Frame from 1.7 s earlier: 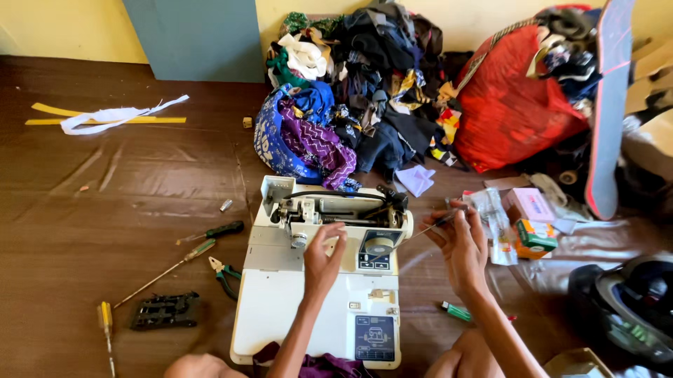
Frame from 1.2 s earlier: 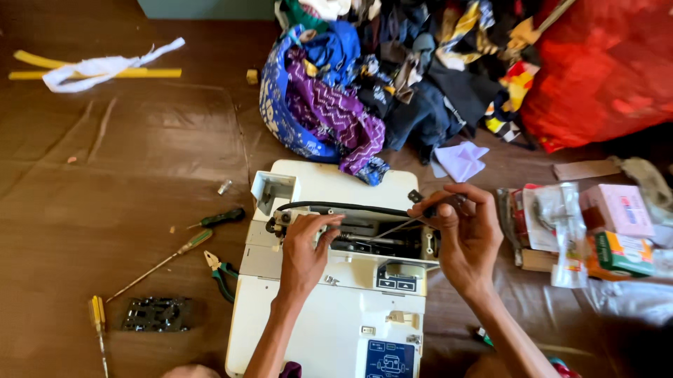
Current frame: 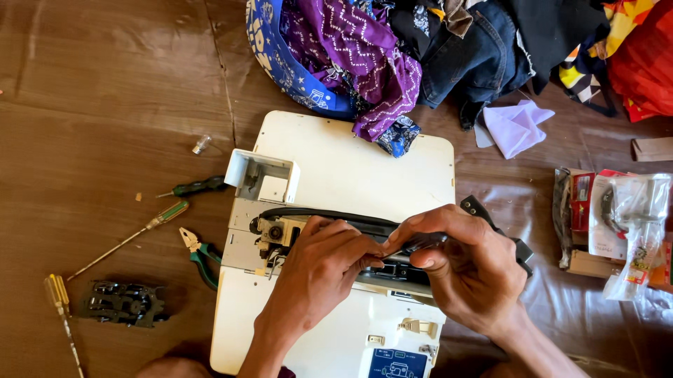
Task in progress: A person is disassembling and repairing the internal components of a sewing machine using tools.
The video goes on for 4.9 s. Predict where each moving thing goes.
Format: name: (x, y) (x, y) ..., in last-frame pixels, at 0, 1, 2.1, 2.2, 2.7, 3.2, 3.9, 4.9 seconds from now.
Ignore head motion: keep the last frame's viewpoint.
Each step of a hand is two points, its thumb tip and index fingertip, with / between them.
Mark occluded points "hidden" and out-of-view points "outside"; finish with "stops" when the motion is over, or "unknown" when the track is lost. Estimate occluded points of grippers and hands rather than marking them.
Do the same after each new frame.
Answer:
clear-handled screwdriver with blue collar: (403, 250) hidden hidden hidden (370, 252) (386, 256) (383, 264) (381, 269)
left hand: (373, 259)/(378, 253) (342, 257)/(377, 246) (358, 261)/(366, 265) (353, 257)/(365, 266) (366, 268)/(366, 261) (375, 268)/(372, 255) (370, 262)/(373, 258) (374, 266)/(372, 263)
right hand: (419, 258)/(416, 223) (349, 251)/(338, 267) (316, 271)/(347, 300) (331, 293)/(334, 272) (388, 266)/(350, 242) (392, 276)/(390, 233) (373, 290)/(373, 246) (381, 296)/(368, 258)

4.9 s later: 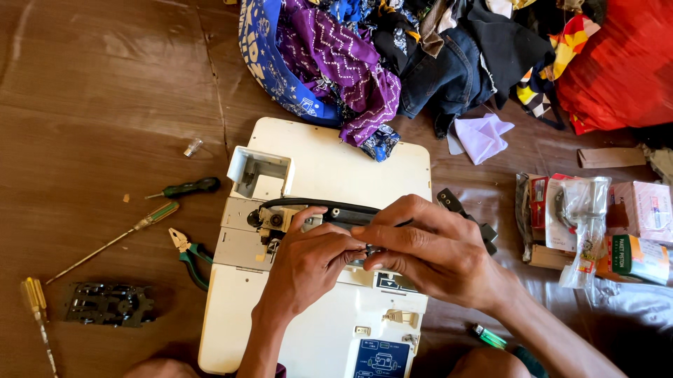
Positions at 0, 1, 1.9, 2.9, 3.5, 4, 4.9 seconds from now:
clear-handled screwdriver with blue collar: (368, 249) (376, 248) hidden hidden (382, 235) (383, 239) (410, 233)
left hand: (360, 254)/(359, 249) (369, 253)/(365, 250) (366, 250)/(367, 245) (369, 248)/(365, 246) (373, 252)/(367, 246) (376, 250)/(366, 237) (376, 256)/(380, 237)
right hand: (371, 263)/(360, 231) (386, 260)/(379, 222) (385, 274)/(367, 237) (385, 258)/(375, 231) (395, 236)/(379, 204) (396, 240)/(379, 204) (442, 233)/(451, 196)

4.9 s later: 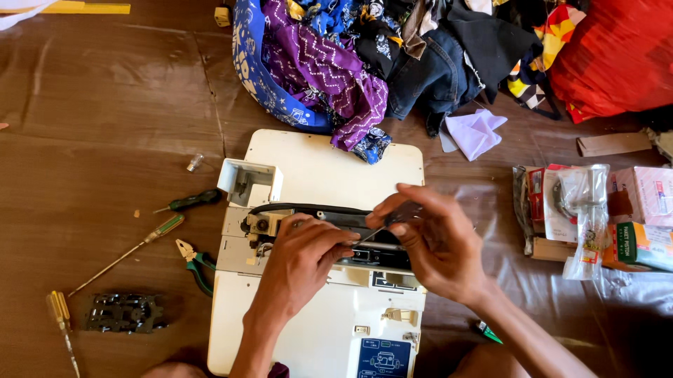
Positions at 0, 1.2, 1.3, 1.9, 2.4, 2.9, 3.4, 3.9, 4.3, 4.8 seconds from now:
clear-handled screwdriver with blue collar: (377, 229) (353, 240) (354, 246) (356, 235) (340, 220) (237, 229) (238, 232) (243, 231) (249, 227) (305, 231)
left hand: (354, 253)/(355, 235) (348, 252)/(346, 249) (346, 253)/(344, 250) (352, 253)/(348, 240) (338, 249)/(335, 242) (292, 262)/(286, 257) (292, 264)/(285, 261) (293, 264)/(287, 261) (298, 263)/(292, 256) (336, 274)/(332, 257)
right hand: (399, 226)/(401, 191) (364, 243)/(345, 210) (348, 277)/(341, 226) (365, 232)/(348, 199) (373, 204)/(355, 201) (338, 253)/(357, 258) (339, 253)/(357, 261) (336, 256)/(350, 260) (328, 260)/(341, 259) (341, 269)/(336, 262)

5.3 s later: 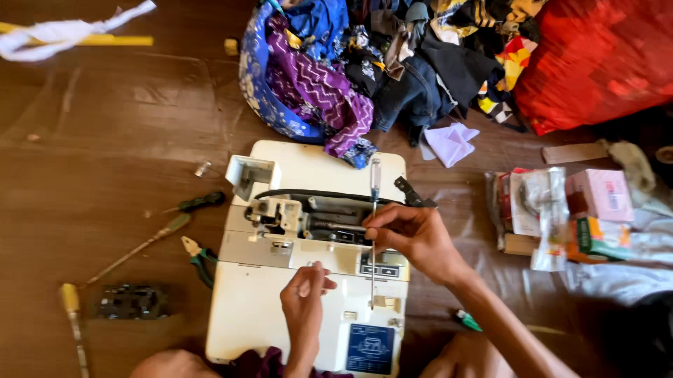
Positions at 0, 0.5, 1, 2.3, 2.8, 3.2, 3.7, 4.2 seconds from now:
clear-handled screwdriver with blue collar: (374, 226) (363, 226) (357, 220) (380, 263) (378, 261) (391, 271) (478, 302) (453, 276)
cream plastic lever with metal pin: hidden hidden (321, 260) (326, 258) (329, 261) (339, 275) (422, 300) (437, 302)
left hand: (319, 266)/(329, 277) (315, 251)/(331, 259) (316, 256)/(328, 262) (320, 256)/(331, 263) (321, 254)/(328, 255) (331, 271)/(342, 267) (415, 295)/(423, 294) (433, 296)/(435, 293)
right hand: (369, 234)/(367, 231) (356, 233)/(354, 233) (350, 224)/(347, 223) (372, 267)/(368, 266) (370, 266)/(367, 265) (384, 275)/(382, 274) (476, 308)/(472, 306) (451, 271)/(449, 273)

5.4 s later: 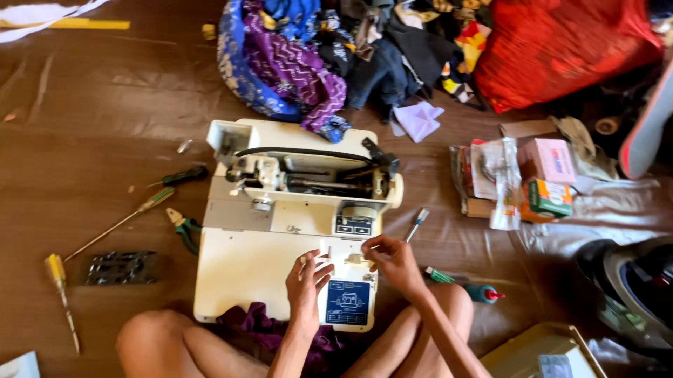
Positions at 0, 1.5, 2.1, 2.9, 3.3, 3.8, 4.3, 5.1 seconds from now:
cream plastic lever with metal pin: (319, 259) (284, 237) (295, 224) (298, 225) (291, 224) (282, 275) (277, 341) (279, 342)
small grey metal bracket: hidden hidden hidden hidden hidden (313, 263) (307, 327) (303, 331)
left hand: (312, 254)/(319, 251) (271, 231)/(288, 232) (283, 217)/(297, 223) (285, 219)/(302, 224) (278, 217)/(296, 222) (269, 270)/(290, 268) (269, 338)/(289, 329) (273, 341)/(289, 327)
right hand: (362, 251)/(362, 250) (315, 176)/(309, 169) (331, 190)/(323, 197) (326, 191)/(296, 192) (313, 191)/(301, 175) (319, 271)/(315, 263) (314, 334)/(312, 326) (298, 337)/(312, 333)

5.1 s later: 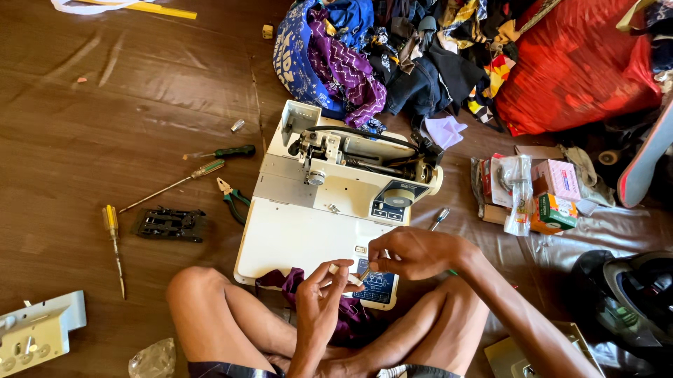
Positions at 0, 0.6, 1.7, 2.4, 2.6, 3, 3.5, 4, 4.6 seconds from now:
cream plastic lever with metal pin: (348, 275) (350, 277) (346, 271) (343, 265) (343, 263) (343, 263) (341, 260) stops
small grey metal bracket: (371, 267) (376, 269) (371, 263) (371, 254) (372, 252) (366, 256) (366, 257) (365, 263) (361, 258)
left hand: (347, 271)/(355, 266) (350, 267)/(357, 263) (343, 259)/(355, 259) (338, 252)/(350, 251) (338, 251)/(350, 250) (339, 252)/(351, 250) (341, 256)/(348, 255) (338, 264)/(345, 261) (335, 259)/(342, 257)
right hand: (370, 268)/(375, 271) (369, 262)/(392, 276) (377, 267)/(366, 261) (375, 260)/(367, 250) (375, 258)/(368, 248) (369, 262)/(363, 250) (371, 260)/(365, 250) (374, 267)/(365, 260) (367, 265)/(358, 252)

